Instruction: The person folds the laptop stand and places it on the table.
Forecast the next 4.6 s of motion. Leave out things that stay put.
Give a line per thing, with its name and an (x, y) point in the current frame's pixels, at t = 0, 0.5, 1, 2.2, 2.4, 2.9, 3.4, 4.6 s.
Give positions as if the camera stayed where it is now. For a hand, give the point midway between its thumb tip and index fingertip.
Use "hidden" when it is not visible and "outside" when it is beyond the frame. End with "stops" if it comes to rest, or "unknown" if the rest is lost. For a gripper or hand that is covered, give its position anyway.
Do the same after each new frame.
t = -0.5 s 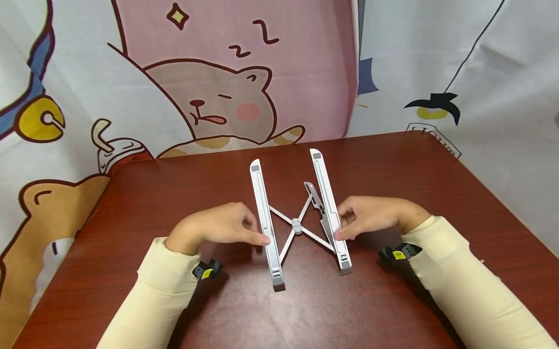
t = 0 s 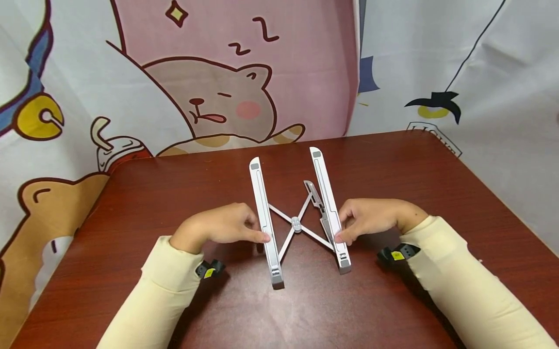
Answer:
silver folding laptop stand: (296, 224) (294, 219) (295, 215) (294, 213) stops
left hand: (267, 243) (265, 235) (265, 230) (267, 234) stops
right hand: (347, 244) (343, 239) (341, 237) (339, 238) (338, 238) (337, 237) stops

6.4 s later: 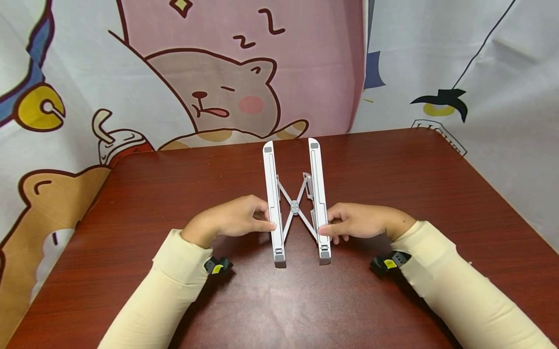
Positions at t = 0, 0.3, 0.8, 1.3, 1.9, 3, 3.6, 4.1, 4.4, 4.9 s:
left hand: (277, 231) (278, 231) (279, 231) (280, 232) (282, 232) (284, 232) (285, 233) (287, 234) stops
right hand: (331, 237) (331, 237) (329, 238) (327, 239) (326, 239) (324, 242) (322, 242) (320, 242) stops

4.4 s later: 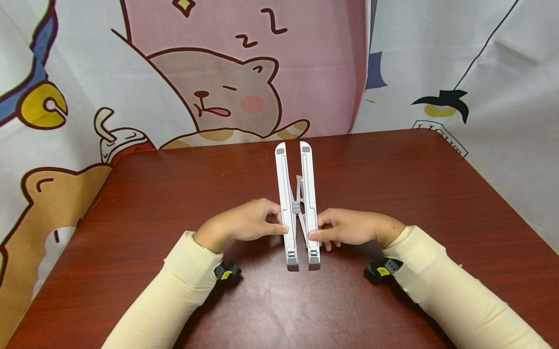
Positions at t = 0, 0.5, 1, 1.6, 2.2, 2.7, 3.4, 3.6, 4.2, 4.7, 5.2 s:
right hand: (320, 243) (317, 243) (316, 245) (314, 246) (314, 245) (314, 245) (312, 245) (317, 244) (317, 193) (304, 197) unknown

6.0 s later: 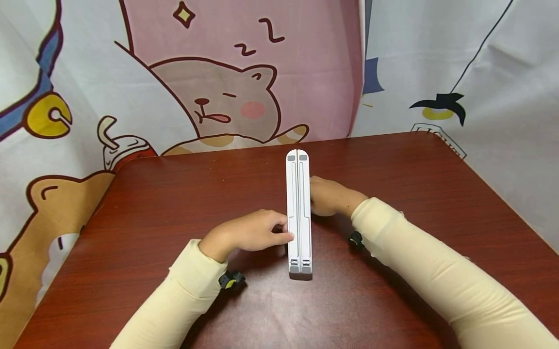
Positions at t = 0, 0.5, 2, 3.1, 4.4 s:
silver folding laptop stand: (300, 213) (294, 211) (297, 206) (303, 205) (303, 201)
left hand: (295, 241) (294, 239) (282, 230) (287, 218) (284, 208)
right hand: (309, 202) (311, 202) (331, 207) (335, 218) (331, 217)

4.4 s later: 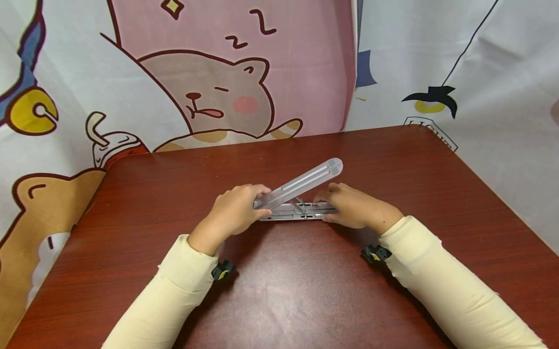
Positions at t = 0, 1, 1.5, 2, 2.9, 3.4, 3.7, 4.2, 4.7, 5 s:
silver folding laptop stand: (297, 196) (298, 194) (298, 192) (303, 188) (300, 192) (298, 202) (297, 206) (299, 216) (295, 221) (294, 222)
left hand: (278, 203) (277, 198) (277, 198) (278, 198) (282, 213) (282, 213) (282, 214) (285, 216) stops
right hand: (325, 211) (326, 209) (327, 207) (331, 205) (327, 219) (318, 228) (305, 218) (317, 251) (314, 257) (315, 260)

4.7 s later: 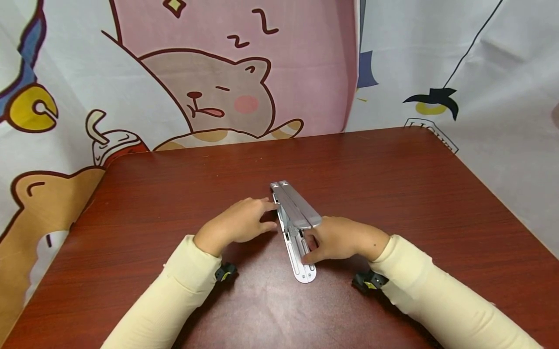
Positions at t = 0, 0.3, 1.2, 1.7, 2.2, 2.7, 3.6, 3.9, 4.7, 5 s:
right hand: (314, 258) (315, 261) (313, 231) (305, 217) (303, 215) (304, 214) (300, 210) (300, 211) (302, 211) (304, 215)

